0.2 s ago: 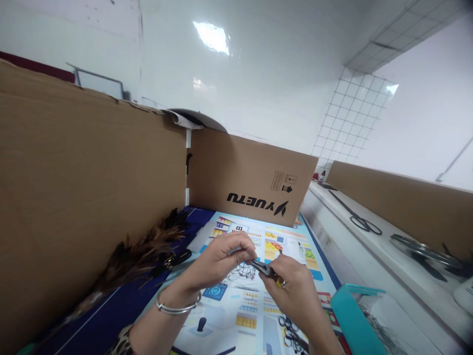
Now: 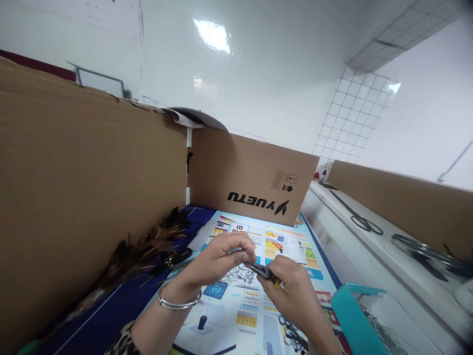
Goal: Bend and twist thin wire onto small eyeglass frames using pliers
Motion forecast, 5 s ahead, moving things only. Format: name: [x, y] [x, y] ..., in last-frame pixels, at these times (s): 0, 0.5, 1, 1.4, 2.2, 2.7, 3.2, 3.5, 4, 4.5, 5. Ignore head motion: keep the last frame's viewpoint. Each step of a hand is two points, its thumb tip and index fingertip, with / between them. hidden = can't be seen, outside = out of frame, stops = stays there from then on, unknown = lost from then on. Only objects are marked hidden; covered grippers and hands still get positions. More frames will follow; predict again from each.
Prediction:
needle-nose pliers with yellow and black handles: [268, 273] [267, 272] [268, 267] [270, 266] [271, 264] [271, 264] [275, 260] [272, 262] [271, 263] stops
small wire eyeglass frame: [247, 264] [246, 266] [249, 259] hidden hidden hidden [251, 247] [252, 249] [251, 253] stops
left hand: [251, 254]/[254, 261] [252, 256]/[253, 263] [253, 248]/[257, 254] [256, 249]/[261, 254] [255, 248]/[261, 251] [255, 247]/[260, 251] [251, 239]/[253, 244] [252, 241]/[255, 246] [254, 243]/[258, 248] stops
right hand: [266, 278]/[269, 284] [267, 277]/[269, 283] [266, 271]/[272, 276] [269, 269]/[274, 273] [270, 267]/[274, 269] [272, 266]/[274, 268] [272, 266]/[276, 268] [272, 266]/[276, 270] [269, 268]/[277, 275] [266, 270]/[274, 278] [263, 268]/[272, 276]

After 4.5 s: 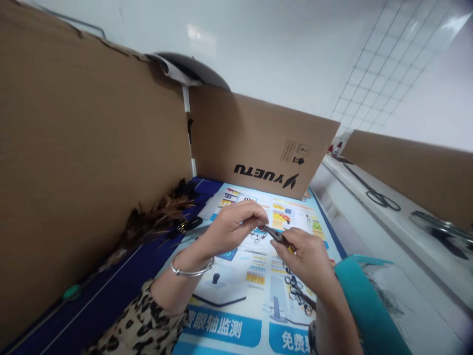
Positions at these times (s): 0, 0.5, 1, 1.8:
needle-nose pliers with yellow and black handles: [280, 238] [279, 234] [280, 242] [270, 271]
small wire eyeglass frame: [260, 228] [260, 226] [254, 238] [249, 280]
left hand: [263, 219]/[267, 225] [264, 216]/[267, 223] [256, 226]/[256, 228] [248, 270]/[248, 272]
right hand: [277, 242]/[285, 250] [274, 240]/[283, 248] [270, 248]/[272, 236] [260, 278]/[258, 280]

